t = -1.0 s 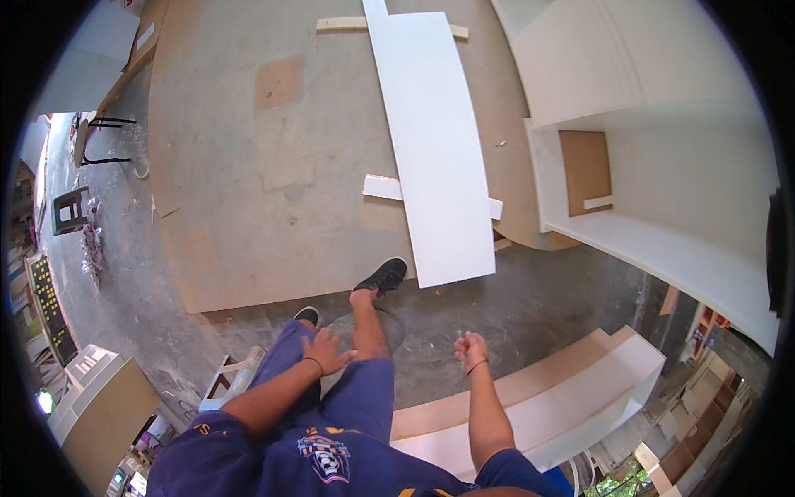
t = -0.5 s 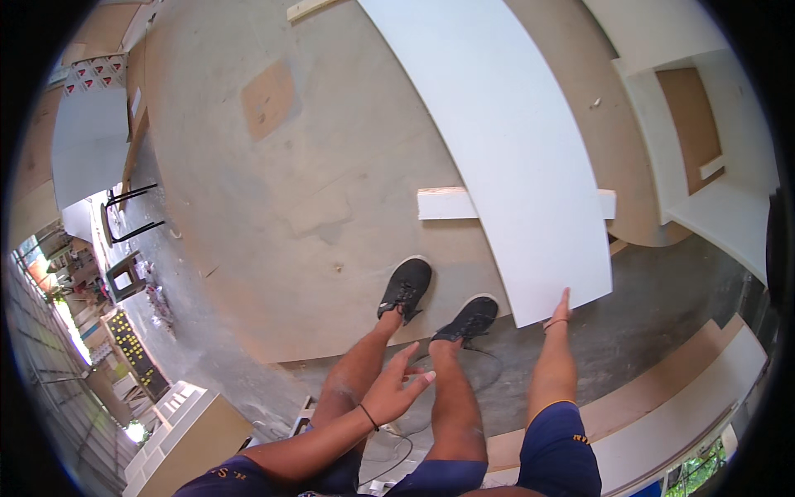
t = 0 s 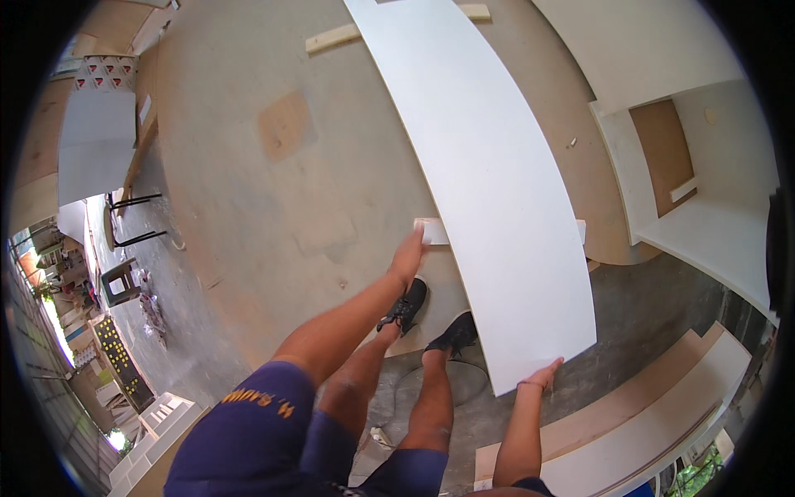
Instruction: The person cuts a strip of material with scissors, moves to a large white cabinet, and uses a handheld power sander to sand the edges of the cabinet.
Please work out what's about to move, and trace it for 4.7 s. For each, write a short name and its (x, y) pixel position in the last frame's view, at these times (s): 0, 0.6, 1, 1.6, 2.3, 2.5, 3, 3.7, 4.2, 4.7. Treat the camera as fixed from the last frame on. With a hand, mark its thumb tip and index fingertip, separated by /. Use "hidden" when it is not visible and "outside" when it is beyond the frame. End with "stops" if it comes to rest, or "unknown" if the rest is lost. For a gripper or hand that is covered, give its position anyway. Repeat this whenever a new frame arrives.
long white notched panel: (487, 143) (477, 221) outside outside outside outside outside outside (548, 493) (545, 495)
left hand: (417, 225)/(427, 235) (401, 255)/(432, 262) (350, 399)/(391, 395) (394, 463)/(404, 460) (473, 493)/(458, 489) outside/(486, 493) outside/(509, 486) outside/(517, 496) (528, 494)/(520, 489) outside/(520, 485)
right hand: (561, 355)/(545, 349) (565, 491)/(557, 472) outside outside outside outside outside outside outside outside

